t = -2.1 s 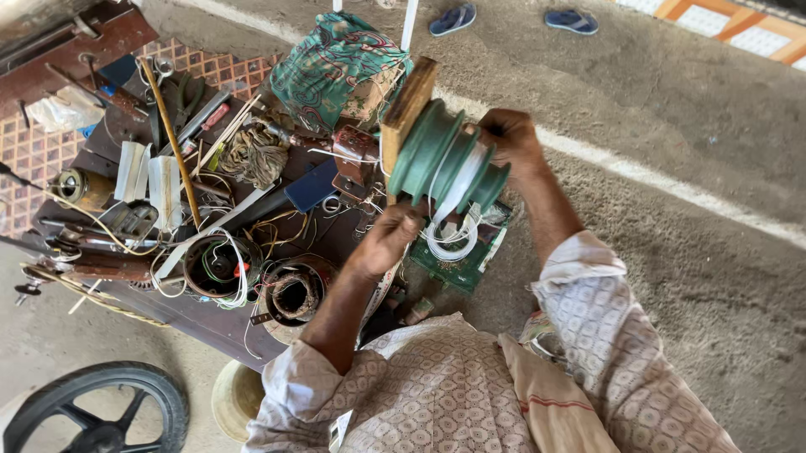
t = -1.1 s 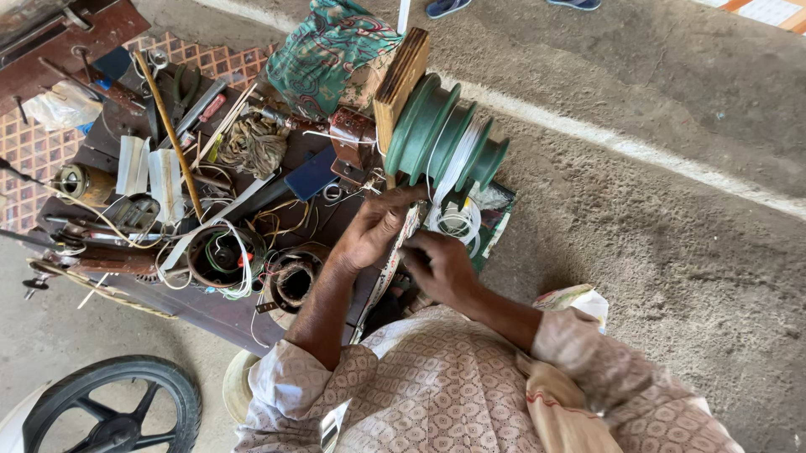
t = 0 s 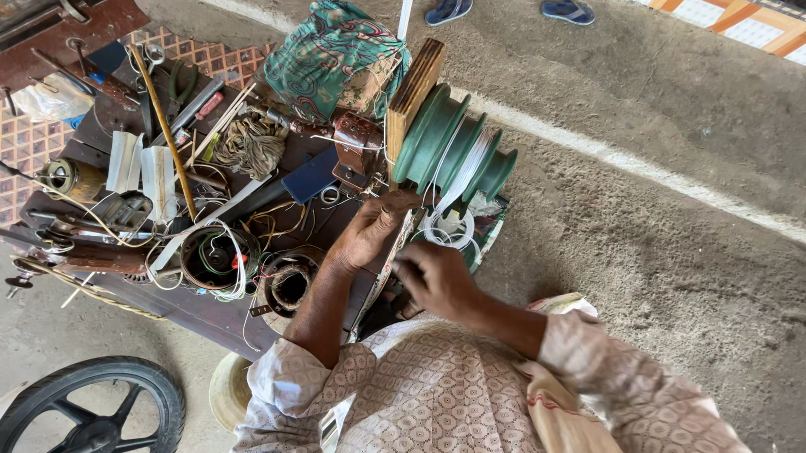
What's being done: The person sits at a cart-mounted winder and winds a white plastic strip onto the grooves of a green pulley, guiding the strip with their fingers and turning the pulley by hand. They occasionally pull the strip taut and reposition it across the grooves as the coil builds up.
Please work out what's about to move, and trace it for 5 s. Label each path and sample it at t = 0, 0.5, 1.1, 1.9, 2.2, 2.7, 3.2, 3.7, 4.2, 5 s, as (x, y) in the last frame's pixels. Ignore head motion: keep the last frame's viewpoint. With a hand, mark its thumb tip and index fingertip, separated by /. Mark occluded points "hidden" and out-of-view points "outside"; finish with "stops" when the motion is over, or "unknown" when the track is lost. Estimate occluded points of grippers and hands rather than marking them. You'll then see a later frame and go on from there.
thin white plastic strip: (460, 176) (465, 177) (458, 174) (458, 174) (455, 144) (460, 174) (455, 174) (448, 177) (459, 173) (441, 183)
right hand: (396, 258)/(399, 256) (503, 70)/(526, 81) (398, 256)/(407, 255) (392, 274)/(404, 277) (435, 209)/(447, 196) (451, 189)/(455, 181) (401, 280)/(403, 268) (455, 172)/(504, 159) (495, 138)/(476, 133) (440, 184)/(455, 185)

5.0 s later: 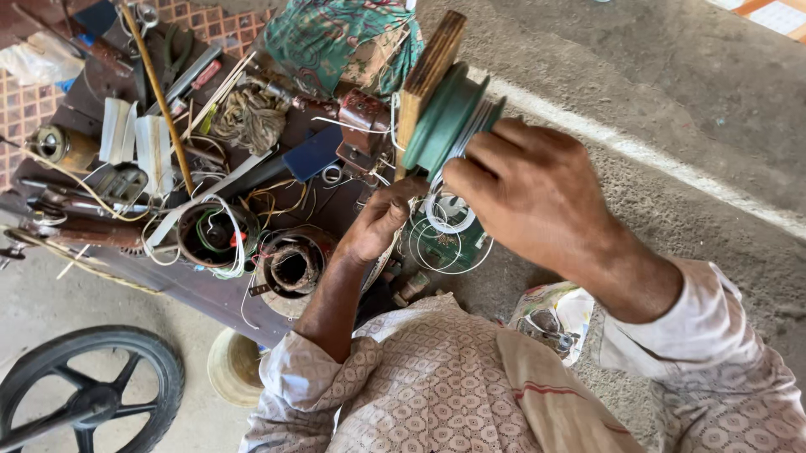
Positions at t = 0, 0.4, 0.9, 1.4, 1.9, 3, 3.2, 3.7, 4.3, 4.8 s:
green stepped pulley on wooden block: (448, 121) (471, 133) (457, 132) (447, 127) (450, 126) stops
thin white plastic strip: (448, 169) (475, 162) (462, 158) (449, 153) (456, 151) (463, 156) (459, 150) (463, 158) (457, 157) (455, 155)
left hand: (401, 209)/(429, 196) (404, 211)/(422, 213) (400, 205)/(421, 191) (391, 200)/(416, 184) (385, 202)/(416, 184) (394, 203)/(423, 189) (389, 206)/(420, 191) (395, 203)/(423, 193) (382, 201)/(413, 185) (383, 202)/(412, 185)
right hand: (449, 171)/(465, 174) (509, 84)/(535, 79) (491, 146)/(494, 148) (461, 148)/(457, 140) (407, 235)/(415, 233) (409, 233)/(415, 241) (427, 221)/(441, 231) (459, 149)/(466, 146) (490, 96)/(518, 91) (406, 224)/(406, 229)

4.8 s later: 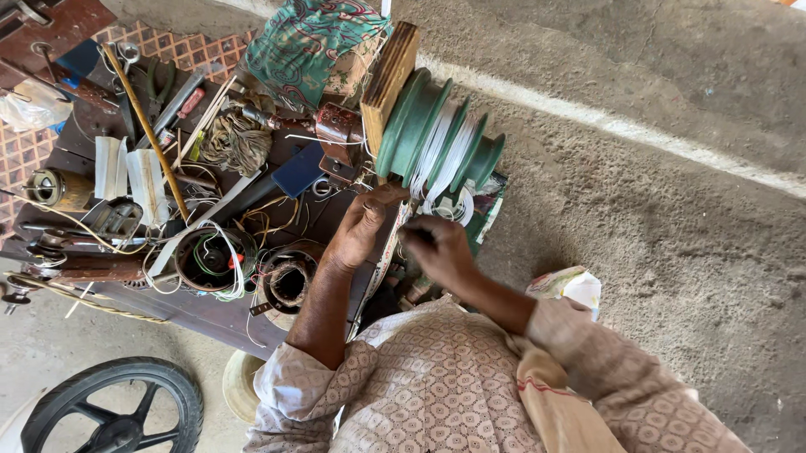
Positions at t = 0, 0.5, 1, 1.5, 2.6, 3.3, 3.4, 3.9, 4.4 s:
green stepped pulley on wooden block: (435, 133) (436, 133) (436, 132) (447, 130) (434, 133) (435, 135) (433, 133) (417, 125) (444, 137)
thin white plastic strip: (440, 156) (442, 157) (442, 157) (453, 153) (440, 156) (440, 154) (438, 154) (439, 208) (449, 158)
left hand: (372, 210)/(402, 190) (374, 211)/(402, 192) (374, 214)/(410, 188) (379, 211)/(412, 187) (368, 213)/(405, 189) (369, 211)/(405, 188) (366, 210)/(405, 187) (384, 220)/(404, 195) (422, 200)/(425, 199)
right hand: (398, 228)/(399, 234) (474, 72)/(490, 77) (389, 259)/(403, 260) (458, 146)/(457, 135) (390, 252)/(395, 258) (428, 203)/(447, 187) (402, 229)/(403, 235) (421, 172)/(442, 153) (417, 243)/(419, 235)

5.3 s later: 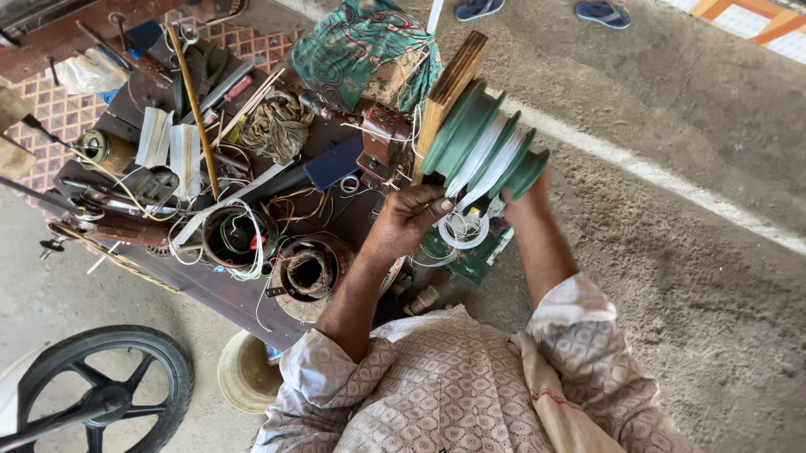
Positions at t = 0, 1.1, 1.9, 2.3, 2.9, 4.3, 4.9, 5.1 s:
green stepped pulley on wooden block: (480, 143) (476, 143) (479, 145) (473, 144) (477, 146) (476, 143) (467, 144) (462, 143)
left hand: (450, 206)/(453, 199) (408, 199)/(437, 195) (411, 204)/(439, 198) (407, 205)/(434, 196) (412, 203)/(438, 199) (411, 199)/(435, 194) (401, 203)/(427, 194) (402, 204)/(427, 194)
right hand: (504, 147)/(498, 144) (421, 241)/(431, 244) (459, 190)/(458, 195) (450, 235)/(462, 238) (501, 149)/(489, 160) (517, 111)/(520, 114) (422, 249)/(433, 249) (488, 138)/(524, 125)

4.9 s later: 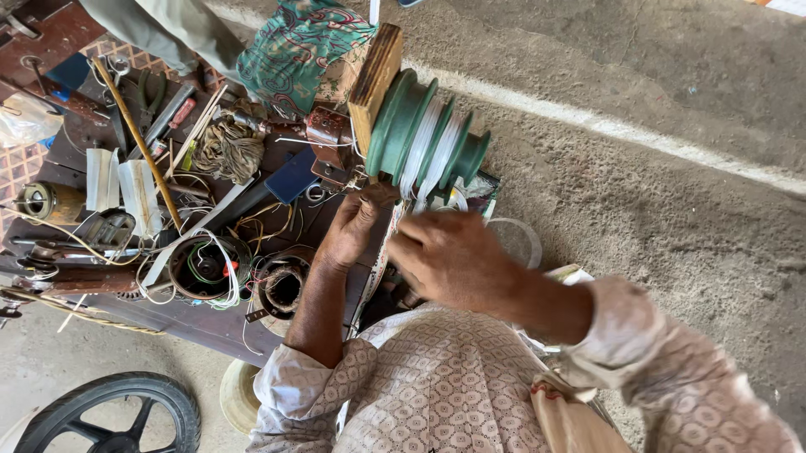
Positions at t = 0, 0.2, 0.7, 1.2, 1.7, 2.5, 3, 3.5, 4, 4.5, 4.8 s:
thin white plastic strip: (428, 154) (427, 164) (434, 157) (426, 164) (430, 155) (430, 158) (424, 152) (432, 156) (423, 127) (425, 156) (423, 158)
right hand: (394, 249)/(404, 247) (437, 127)/(469, 108) (422, 205)/(426, 203) (437, 113)/(467, 111) (423, 202)/(425, 200) (443, 157)/(440, 142) (398, 225)/(416, 219) (450, 148)/(449, 136) (401, 191)/(415, 172) (427, 185)/(424, 182) (384, 265)/(389, 258)

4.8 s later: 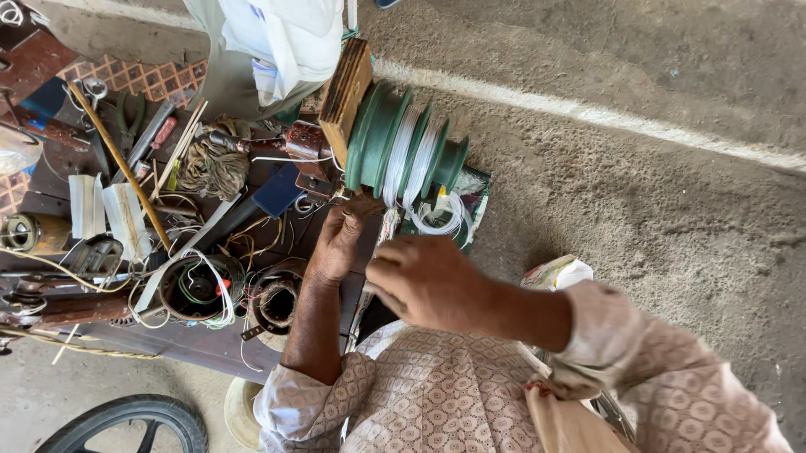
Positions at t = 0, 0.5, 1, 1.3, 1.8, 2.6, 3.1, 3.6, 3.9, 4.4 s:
right hand: (376, 275)/(381, 267) (435, 85)/(438, 91) (434, 130)/(426, 133) (423, 149)/(419, 152) (374, 260)/(388, 258) (423, 178)/(416, 185) (394, 228)/(405, 226) (424, 162)/(423, 153) (386, 254)/(391, 261) (444, 76)/(458, 81)

